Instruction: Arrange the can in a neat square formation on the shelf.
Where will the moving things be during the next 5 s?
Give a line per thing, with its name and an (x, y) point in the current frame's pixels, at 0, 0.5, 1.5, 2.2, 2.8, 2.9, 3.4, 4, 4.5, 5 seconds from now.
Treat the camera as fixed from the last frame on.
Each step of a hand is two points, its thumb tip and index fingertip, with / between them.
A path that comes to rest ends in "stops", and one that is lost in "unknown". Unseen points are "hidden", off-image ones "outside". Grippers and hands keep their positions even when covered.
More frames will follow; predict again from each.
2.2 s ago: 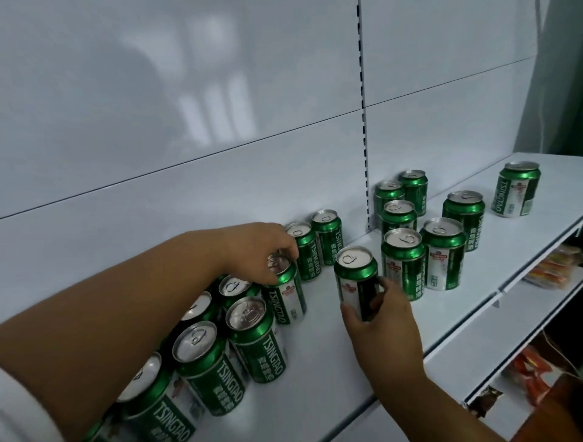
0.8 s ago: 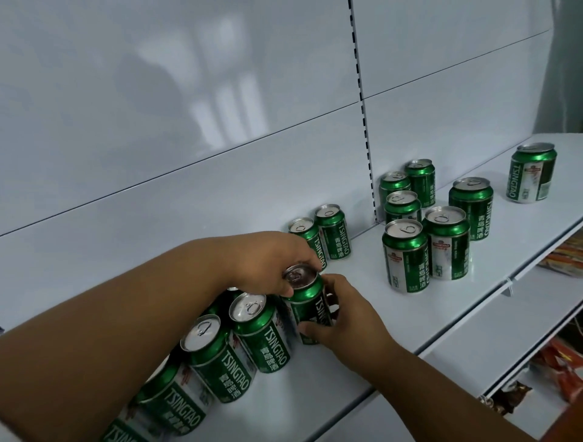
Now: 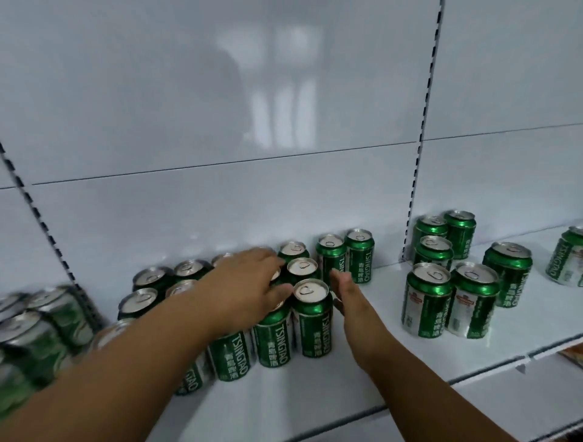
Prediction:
left hand: (293, 283)/(291, 256) (229, 302)/(226, 269) (101, 300)/(142, 289) (106, 315)/(148, 301) (103, 318)/(150, 303) (102, 314)/(146, 299) (135, 371)/(141, 312) (175, 341)/(173, 277) (215, 317)/(217, 269) (296, 269)/(295, 249)
right hand: (340, 268)/(326, 267) (285, 261)/(295, 238) (109, 309)/(150, 269) (114, 308)/(145, 272) (105, 313)/(146, 273) (106, 309)/(145, 272) (169, 366)/(168, 319) (187, 352)/(203, 262) (219, 347)/(236, 262) (325, 242)/(322, 227)

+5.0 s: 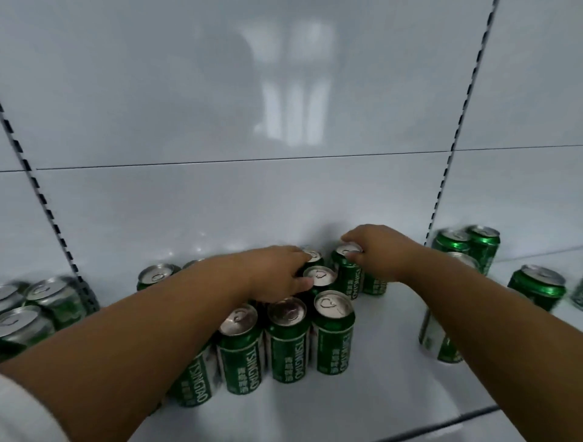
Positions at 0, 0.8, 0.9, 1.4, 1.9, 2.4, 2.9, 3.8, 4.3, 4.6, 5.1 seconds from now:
green Tsingtao beer can: (348, 270) (345, 273) (346, 273) (345, 274) (342, 261) (345, 257) hidden hidden hidden hidden hidden
green Tsingtao beer can: (374, 276) (374, 276) (374, 276) (380, 268) (362, 294) (354, 292) (358, 288) stops
green Tsingtao beer can: (443, 335) (443, 335) (443, 335) (443, 335) (443, 335) (443, 335) (443, 335) (416, 320) (375, 325) (372, 326) (363, 324)
left hand: (314, 280)/(312, 257) (335, 262)/(333, 246) (335, 260)/(332, 245) (342, 257)/(346, 251) (342, 257)/(341, 254) (347, 252)/(346, 251) (393, 273)/(394, 270) (414, 307)/(417, 277) (378, 315)/(387, 287) (386, 315)/(392, 284) (449, 273)/(457, 252)
right hand: (345, 252)/(342, 235) (340, 258)/(347, 251) (344, 260)/(348, 246) (375, 259)/(381, 246) (363, 283)/(366, 272) (356, 284)/(367, 267) (419, 311)/(425, 300) (409, 336)/(421, 312) (375, 342)/(392, 323) (386, 336)/(398, 313) (429, 314)/(460, 293)

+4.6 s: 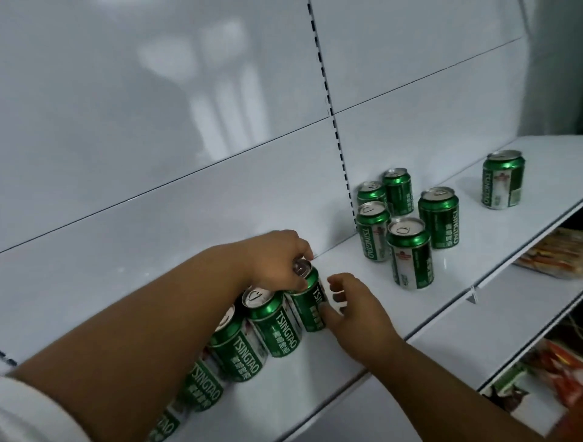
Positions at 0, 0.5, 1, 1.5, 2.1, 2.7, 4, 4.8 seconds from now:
green Tsingtao beer can: (411, 253) (411, 253) (411, 253) (411, 253) (411, 253) (411, 253) (369, 244) (326, 252)
green Tsingtao beer can: (374, 231) (374, 231) (362, 230) (325, 240) (307, 246) (306, 246) (297, 229) (297, 229)
left hand: (309, 284)/(313, 253) (358, 224)/(363, 203) (369, 220)/(366, 205) (329, 220)/(316, 213) (287, 235)/(311, 225) (300, 231)/(308, 217) (366, 236)/(350, 223) (322, 247)/(310, 237)
right hand: (319, 301)/(326, 277) (351, 267)/(375, 238) (355, 254)/(381, 223) (334, 252)/(337, 235) (327, 258)/(318, 251) (328, 256)/(316, 255) (366, 257)/(371, 241) (328, 261)/(333, 243)

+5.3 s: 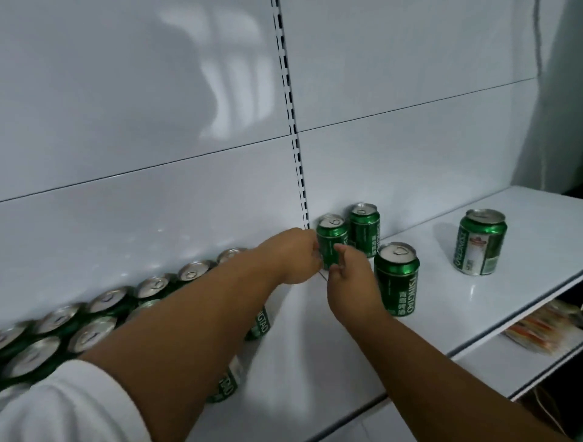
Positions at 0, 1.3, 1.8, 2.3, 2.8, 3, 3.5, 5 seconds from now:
green Tsingtao beer can: (332, 240) (330, 253) (289, 306) (261, 332) stops
green Tsingtao beer can: (397, 279) (397, 279) (397, 279) (397, 279) (397, 279) (397, 279) (404, 272) (274, 266)
left hand: (321, 256)/(316, 252) (349, 268)/(329, 252) (296, 346)/(309, 333) (273, 384)/(275, 372) (307, 370)/(308, 356) (348, 348)/(346, 335) (400, 294)/(388, 282) (303, 289)/(285, 283)
right hand: (334, 264)/(330, 245) (312, 234)/(321, 227) (251, 290)/(280, 273) (230, 328)/(238, 286) (263, 317)/(269, 288) (343, 281)/(335, 254) (383, 254)/(394, 245) (257, 257)/(271, 243)

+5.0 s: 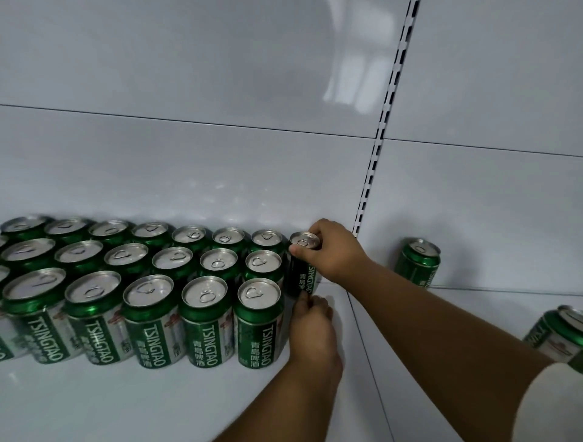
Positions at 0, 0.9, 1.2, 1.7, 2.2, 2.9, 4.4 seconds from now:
green Tsingtao beer can: (417, 264) (418, 274) (420, 273) (418, 297) (406, 276) (323, 283) (310, 285)
left hand: (321, 300)/(306, 285) (380, 305)/(376, 282) (398, 303)/(396, 283) (442, 328)/(404, 293) (369, 286)/(384, 284) (323, 322)/(337, 319) (567, 354)/(550, 319)
right hand: (290, 249)/(309, 241) (408, 263)/(407, 246) (422, 263)/(424, 248) (399, 271)/(409, 252) (410, 231)/(429, 249) (316, 269)/(314, 242) outside

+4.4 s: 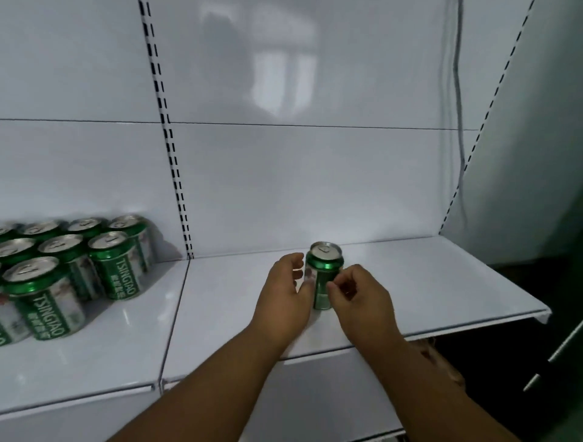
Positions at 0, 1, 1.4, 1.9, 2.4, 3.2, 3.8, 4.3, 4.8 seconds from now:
green Tsingtao beer can: (323, 275) (149, 285) (58, 294) (86, 279) (86, 293) (75, 290) stops
left hand: (308, 276)/(304, 252) (146, 243)/(149, 237) (56, 266)/(87, 236) (78, 265)/(119, 242) (72, 276)/(121, 260) (110, 252)/(120, 221) (94, 265)/(114, 230) outside/(22, 230) outside
right hand: (329, 286)/(336, 287) (125, 320)/(174, 268) (37, 332)/(80, 292) (81, 304)/(112, 272) (82, 318)/(108, 293) (136, 225)/(83, 223) (124, 229)/(92, 235) (32, 238)/(84, 214) (7, 248)/(62, 218)

